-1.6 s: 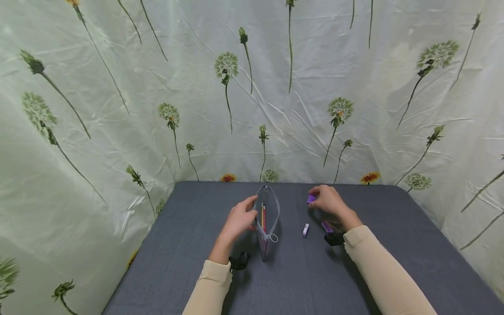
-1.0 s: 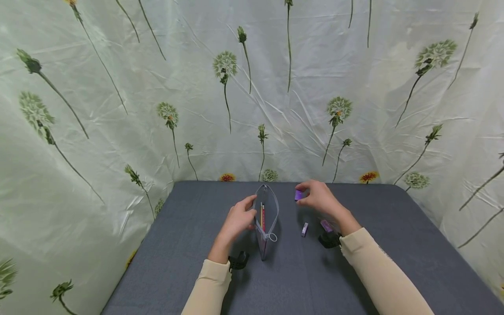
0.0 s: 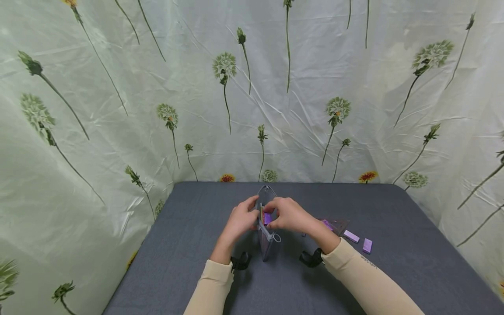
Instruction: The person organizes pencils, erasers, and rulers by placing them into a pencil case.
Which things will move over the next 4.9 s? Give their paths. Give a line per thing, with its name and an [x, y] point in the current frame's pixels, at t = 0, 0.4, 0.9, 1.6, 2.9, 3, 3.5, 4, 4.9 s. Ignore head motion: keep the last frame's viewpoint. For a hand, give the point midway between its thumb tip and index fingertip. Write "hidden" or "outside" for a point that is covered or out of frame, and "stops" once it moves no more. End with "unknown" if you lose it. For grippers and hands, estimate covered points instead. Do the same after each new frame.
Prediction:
right hand: [263, 221] [263, 226] [266, 219] [309, 212] [336, 228] [336, 228] [335, 229] [335, 229] [339, 210]

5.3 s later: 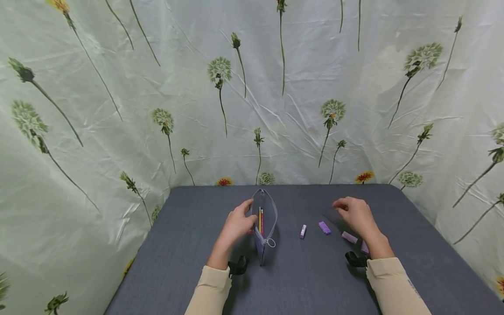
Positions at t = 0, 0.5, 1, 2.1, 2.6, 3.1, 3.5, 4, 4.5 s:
transparent tinted ruler: [334, 217] [328, 216] [318, 214] [279, 211] [272, 216] [269, 219] hidden hidden hidden
right hand: [335, 210] [328, 210] [319, 206] [279, 203] [273, 206] [272, 204] [288, 198] [300, 205] [296, 227]

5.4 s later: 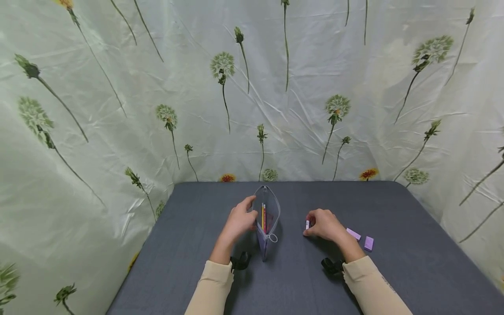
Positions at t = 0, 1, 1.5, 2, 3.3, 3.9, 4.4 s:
light purple eraser: [307, 225] [299, 220] [297, 214] [292, 208] [267, 208] [263, 212] [264, 227]
right hand: [304, 230] [297, 222] [295, 216] [289, 209] [264, 209] [260, 210] [273, 203]

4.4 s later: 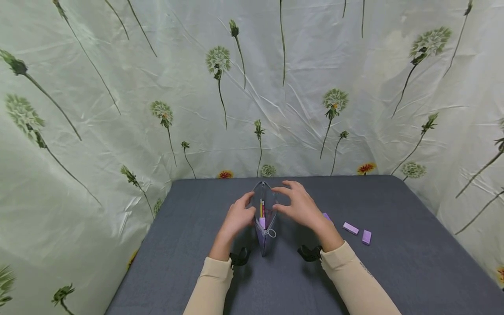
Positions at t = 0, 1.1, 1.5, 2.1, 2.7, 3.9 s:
right hand: [271, 199] [316, 202] [326, 216] [326, 222] [326, 223] [319, 213]

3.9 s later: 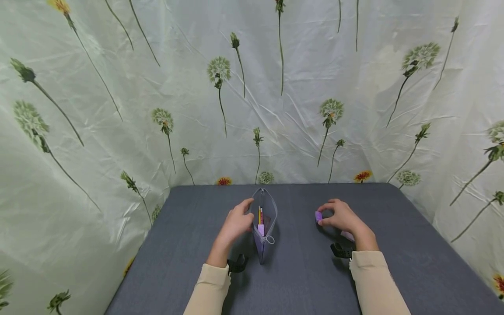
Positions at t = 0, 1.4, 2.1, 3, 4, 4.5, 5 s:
purple eraser: [319, 217] [294, 199] [273, 196] [264, 197] [261, 218] stops
right hand: [317, 219] [291, 203] [270, 199] [261, 200] [263, 204] [274, 206] [289, 212]

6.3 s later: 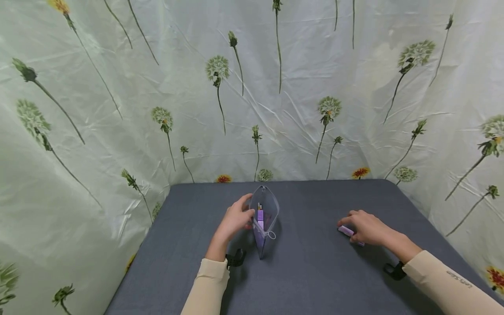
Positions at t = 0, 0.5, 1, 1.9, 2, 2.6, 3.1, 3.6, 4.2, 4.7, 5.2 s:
light purple eraser: [346, 231] [346, 231] [345, 232] [333, 223] [330, 222] [314, 210] [298, 200] [284, 194] [267, 196] [262, 200] [260, 215]
right hand: [343, 237] [344, 233] [342, 234] [331, 225] [328, 224] [313, 214] [297, 204] [282, 198] [264, 200] [260, 204] [260, 204]

